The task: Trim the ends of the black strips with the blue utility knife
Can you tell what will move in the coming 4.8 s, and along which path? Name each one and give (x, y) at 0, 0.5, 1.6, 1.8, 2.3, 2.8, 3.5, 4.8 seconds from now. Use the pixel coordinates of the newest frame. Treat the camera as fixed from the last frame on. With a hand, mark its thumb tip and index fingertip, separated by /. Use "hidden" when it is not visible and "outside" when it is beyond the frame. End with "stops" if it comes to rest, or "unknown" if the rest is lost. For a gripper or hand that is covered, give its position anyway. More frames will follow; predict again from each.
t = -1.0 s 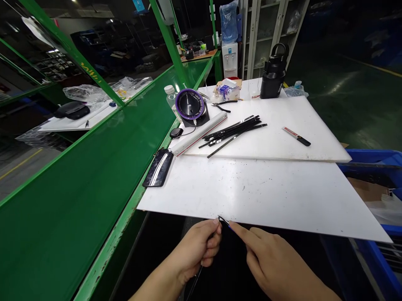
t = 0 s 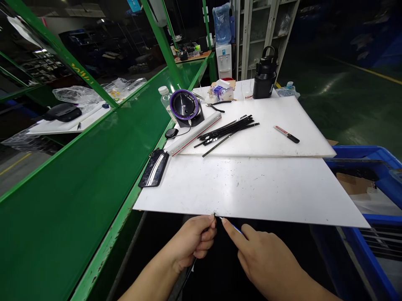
blue utility knife: (234, 227) (223, 219) (222, 220) (223, 220) (222, 220) (224, 217) (238, 220) (225, 219)
black plastic strip: (194, 261) (194, 262) (194, 261) (194, 261) (193, 262) (204, 238) (204, 233) (217, 216)
right hand: (247, 248)/(223, 221) (247, 247)/(225, 221) (244, 251)/(222, 223) (246, 249)/(223, 223) (249, 248)/(226, 221) (249, 243)/(225, 217) (261, 248)/(237, 220) (249, 248)/(226, 222)

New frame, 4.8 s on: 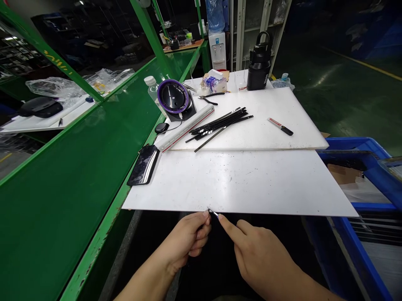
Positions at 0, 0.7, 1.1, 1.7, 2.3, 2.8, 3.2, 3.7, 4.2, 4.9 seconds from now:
blue utility knife: (217, 215) (217, 216) (218, 216) (222, 215) (219, 216) (217, 216) (231, 228) (223, 214) (219, 216) (217, 219)
black plastic strip: (209, 212) (209, 213) (209, 213) (187, 260) (186, 257) (209, 212) (209, 213) (197, 241) (189, 261) (187, 260)

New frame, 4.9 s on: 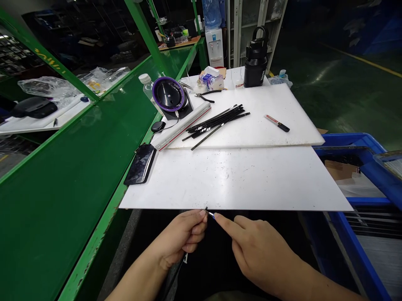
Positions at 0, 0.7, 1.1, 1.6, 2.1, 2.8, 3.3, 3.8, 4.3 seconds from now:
blue utility knife: (214, 217) (216, 212) (218, 213) (216, 212) (215, 213) (233, 222) (227, 210) (257, 171) (261, 181)
black plastic strip: (183, 258) (184, 256) (184, 257) (195, 230) (187, 255) (185, 256) (196, 229) (186, 238) (207, 239)
left hand: (208, 211)/(203, 223) (208, 211)/(203, 222) (207, 213)/(204, 225) (205, 209)/(208, 221) (209, 209)/(205, 223) (206, 212)/(203, 225) (204, 215)/(205, 227) (201, 213)/(210, 215) (210, 218)/(232, 228)
right hand: (238, 238)/(215, 215) (239, 235)/(216, 213) (240, 236)/(218, 214) (238, 236)/(217, 213) (238, 238)/(216, 215) (240, 238)/(218, 214) (248, 229)/(226, 206) (266, 184)/(250, 168) (263, 212)/(251, 204)

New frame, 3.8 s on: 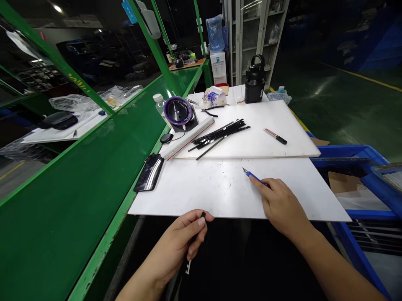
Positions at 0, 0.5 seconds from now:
black plastic strip: (192, 240) (211, 240)
left hand: (206, 217)/(214, 219) (214, 221)/(234, 231)
right hand: (266, 193)/(251, 177) (261, 216)/(250, 208)

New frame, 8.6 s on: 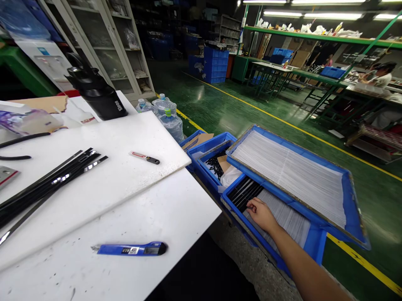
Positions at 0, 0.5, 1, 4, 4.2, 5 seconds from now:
blue utility knife: (131, 249) (131, 249) (131, 249) hidden outside outside
black plastic strip: (38, 206) (38, 206) (38, 206) hidden outside outside

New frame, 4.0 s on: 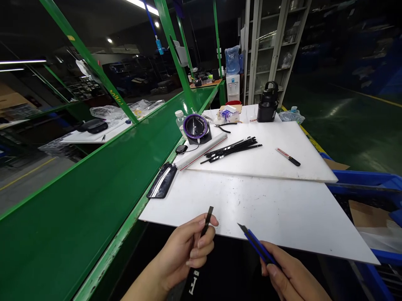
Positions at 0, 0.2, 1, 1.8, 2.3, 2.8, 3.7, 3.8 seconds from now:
blue utility knife: hidden (267, 246) (249, 240) (244, 241) (244, 239) stops
black plastic strip: (203, 234) (206, 235) (211, 286) (210, 286) (210, 286) (209, 284) (218, 263) (209, 285)
left hand: (208, 219)/(216, 224) (210, 221)/(218, 232) (237, 234)/(235, 249) (239, 231)/(237, 248) (239, 231)/(236, 249) (239, 231)/(236, 248) (233, 235)/(237, 250) (234, 234)/(235, 249)

